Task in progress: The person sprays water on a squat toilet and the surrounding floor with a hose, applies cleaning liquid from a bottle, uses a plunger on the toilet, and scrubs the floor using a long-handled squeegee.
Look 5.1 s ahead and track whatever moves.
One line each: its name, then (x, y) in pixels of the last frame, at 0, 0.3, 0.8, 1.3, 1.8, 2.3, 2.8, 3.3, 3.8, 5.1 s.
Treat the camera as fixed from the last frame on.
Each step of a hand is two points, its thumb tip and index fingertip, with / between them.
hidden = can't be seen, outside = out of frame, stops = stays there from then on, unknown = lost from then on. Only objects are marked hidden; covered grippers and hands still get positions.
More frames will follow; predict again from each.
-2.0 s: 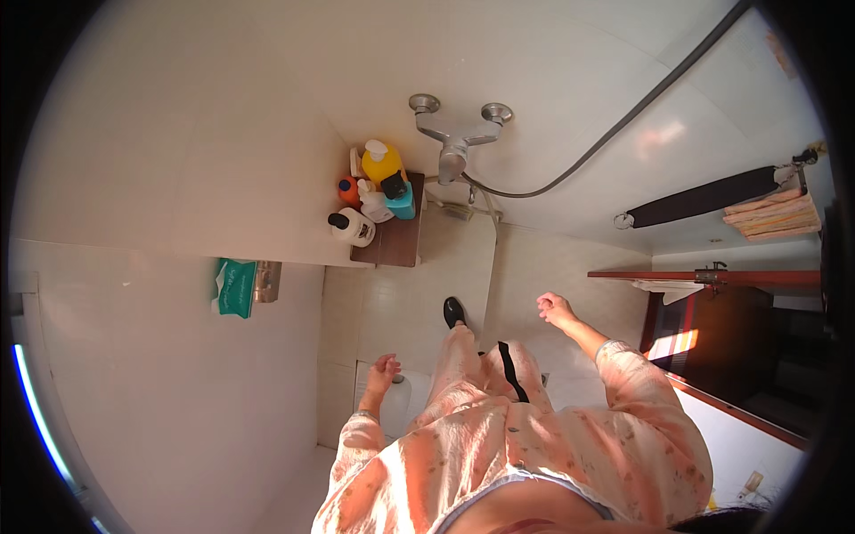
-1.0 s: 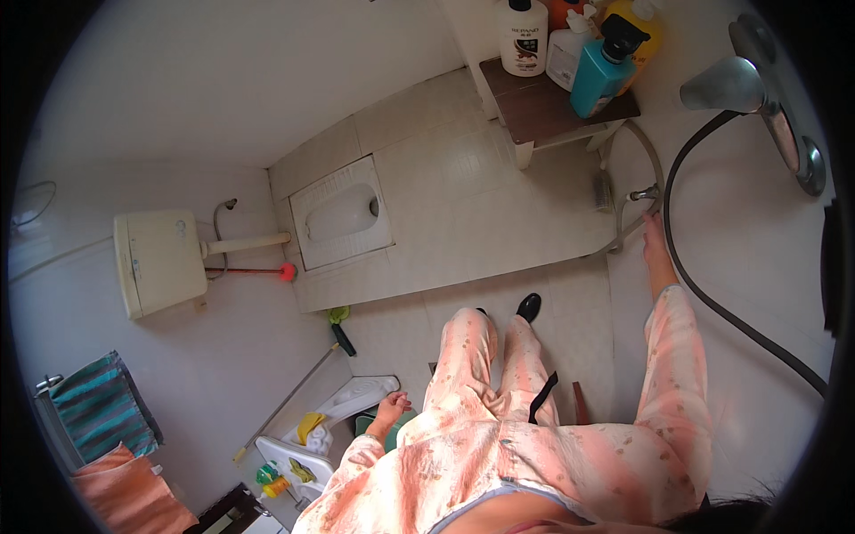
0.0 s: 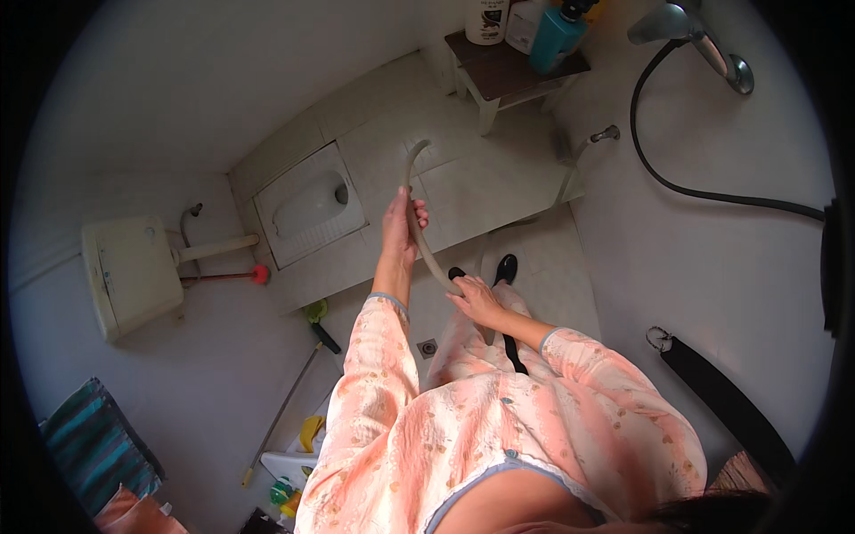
beige corrugated hose: (430, 260) (427, 269) (454, 269) (526, 239) (530, 167) (417, 130) (381, 162) (359, 161) (359, 147) (320, 196)
left hand: (395, 189)/(415, 190) (351, 241)/(370, 242) (356, 267)/(374, 263) (408, 210)/(429, 208) (401, 116)/(431, 113) (216, 20)/(239, 11) (248, 67)/(255, 67) (187, 87)/(193, 87) (178, 65)/(183, 65) (89, 214)/(94, 204)
right hand: (456, 292)/(461, 278) (539, 203)/(546, 184) (602, 151)/(598, 143) (592, 150)/(593, 141) (603, 152)/(598, 151) (601, 184)/(592, 183) (606, 158)/(609, 158) (607, 145)/(606, 148) (615, 176)/(631, 167) (606, 271)/(611, 258)

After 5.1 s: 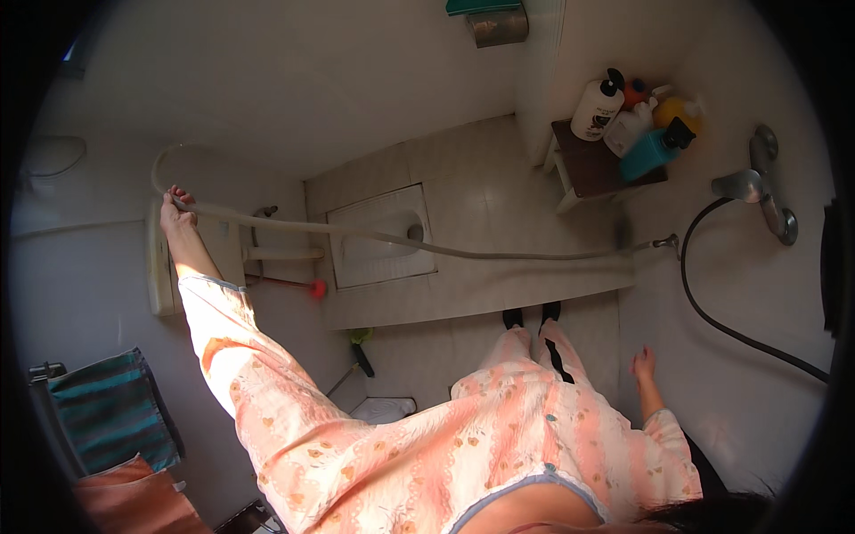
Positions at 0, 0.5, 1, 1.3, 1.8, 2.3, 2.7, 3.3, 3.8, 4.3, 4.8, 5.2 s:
beige corrugated hose: (401, 240) (389, 279) (416, 333) (420, 350) (430, 323) (459, 330) (472, 334) (500, 351) (535, 334) (540, 332) (613, 297) (562, 320)
left hand: (163, 194)/(171, 187) (184, 288)/(193, 279) (241, 367)/(247, 362) (257, 380)/(260, 376) (257, 365)/(262, 360) (316, 358)/(318, 354) (358, 358)/(361, 355) (410, 358)/(410, 353) (482, 297)/(476, 293) (481, 250)/(475, 248) (604, 301)/(599, 279) (649, 311)/(645, 291)
right hand: (637, 356)/(643, 345) (635, 336)/(637, 326) (635, 316)/(637, 305) (637, 318)/(639, 307) (636, 330)/(638, 319) (657, 345)/(658, 334) (649, 367)/(651, 359) (624, 413)/(628, 404) (624, 421)/(629, 412) (623, 430)/(627, 423) (626, 425)/(630, 417) (632, 437)/(635, 430)

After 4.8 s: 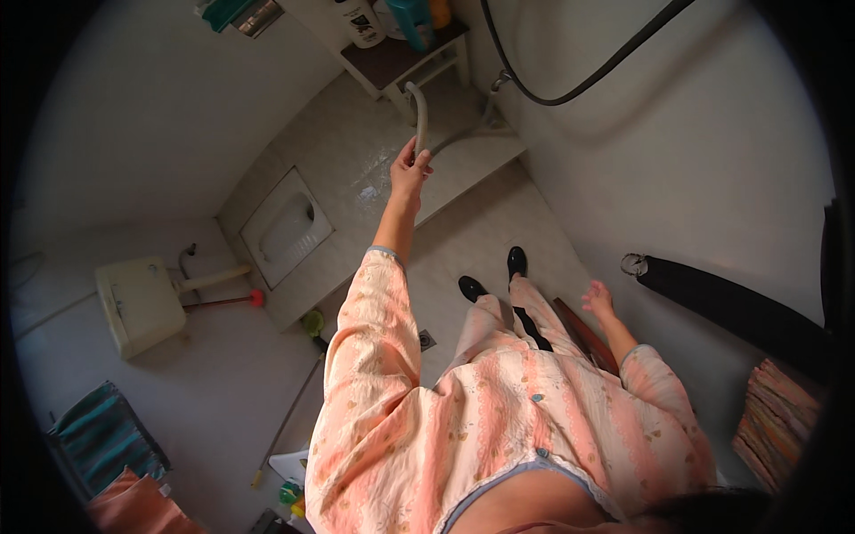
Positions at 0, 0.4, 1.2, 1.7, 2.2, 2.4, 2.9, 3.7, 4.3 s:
beige corrugated hose: (442, 144) (410, 197) (418, 225) (458, 238) (460, 263) (458, 269) (488, 281) (469, 277) (462, 270)
left hand: (428, 151)/(419, 137) (502, 140)/(489, 126) (485, 205)/(472, 193) (529, 254)/(523, 230) (507, 297)/(507, 287) (496, 308)/(494, 297) (478, 343)/(472, 334) (482, 338)/(472, 334) (464, 339)/(455, 331)
right hand: (590, 290)/(591, 281) (605, 301)/(606, 293) (560, 244)/(558, 239) (531, 174)/(529, 181) (495, 170)/(496, 176) (467, 186)/(468, 190) (415, 241)/(417, 248) (373, 257)/(378, 262) (375, 228)/(378, 234)

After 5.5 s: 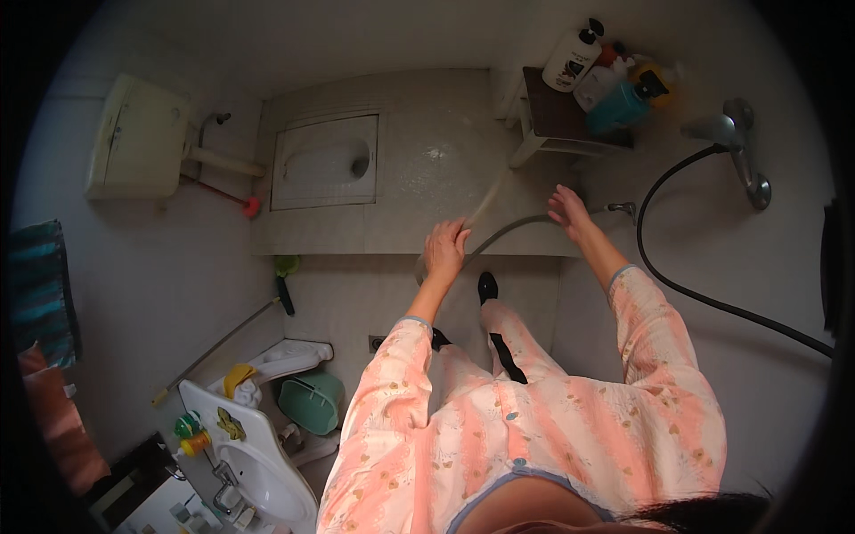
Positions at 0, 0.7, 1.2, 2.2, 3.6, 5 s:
beige corrugated hose: (490, 238) (497, 242) (487, 230) (471, 224) stops
white angled-neck cleaner bottle: hidden hidden hidden hidden (474, 182) (253, 314)
small white bottle cap: hidden hidden hidden hidden (491, 157) (216, 288)
left hand: (467, 233)/(462, 222) (468, 210)/(468, 205) (539, 181)/(541, 174) (433, 330)/(428, 319) (453, 290)/(410, 265) (348, 452)/(341, 453)
right hand: (562, 187)/(561, 189) (627, 200)/(621, 203) (562, 202)/(553, 205) (610, 58)/(607, 48) (511, 163)/(485, 149) (260, 320)/(258, 311)

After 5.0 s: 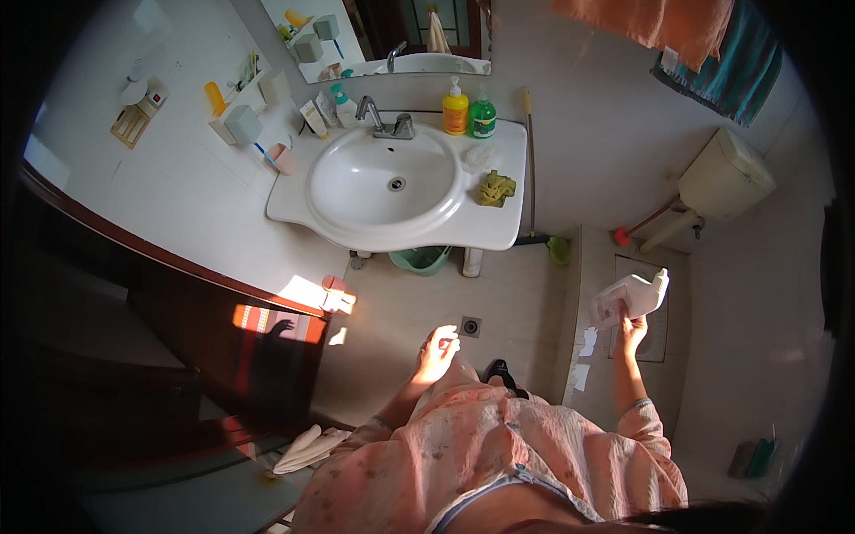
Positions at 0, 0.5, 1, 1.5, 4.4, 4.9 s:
white angled-neck cleaner bottle: (628, 298) (612, 266) (606, 287) (596, 296) (602, 307) (618, 328)
small white bottle cap: (661, 279) (646, 247) (642, 277) (640, 294) (637, 302) (632, 317)
left hand: (458, 338)/(454, 326) (422, 272)/(423, 265) (364, 104)/(384, 104) (258, 291)/(295, 368) (281, 8)/outside (558, 241)/(576, 222)
right hand: (624, 305)/(627, 302) (610, 271)/(614, 268) (597, 287)/(602, 288) (591, 294)/(598, 295) (595, 307)/(607, 305) (609, 328)/(619, 323)

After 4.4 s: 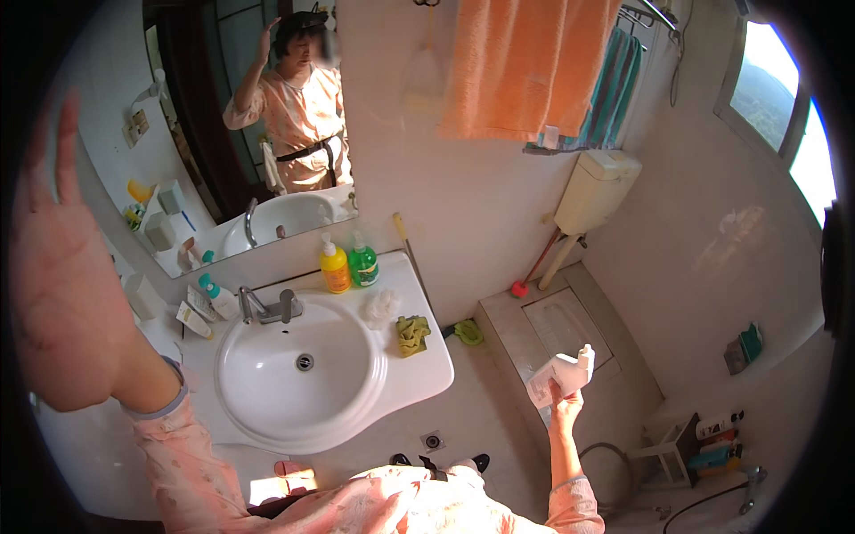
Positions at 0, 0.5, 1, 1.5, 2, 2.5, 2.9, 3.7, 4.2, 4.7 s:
white angled-neck cleaner bottle: (560, 378) (573, 376) (591, 349) (598, 340) (578, 343) (585, 336) (589, 340) (569, 329) (551, 311) (548, 315)
small white bottle cap: (586, 355) (580, 360) (578, 336) (576, 315) (573, 298) (530, 318) (536, 312) (496, 350) hidden hidden
left hand: (121, 289)/(162, 144) (504, 361)/(511, 335) (598, 336)/(604, 329) (606, 327)/(610, 318) (579, 291)/(567, 304) (535, 313)/(526, 320) (540, 308)/(532, 313) (499, 345)/(493, 352) (493, 348)/(486, 356) (489, 347)/(482, 355)
right hand: (554, 382)/(562, 373) (567, 381)/(572, 372) (574, 363)/(576, 353) (581, 355)/(583, 348) (576, 347)/(579, 344) (585, 336)/(584, 339) (589, 339)/(588, 345) (572, 326)/(569, 330) (553, 308)/(551, 311) (548, 313)/(547, 316)

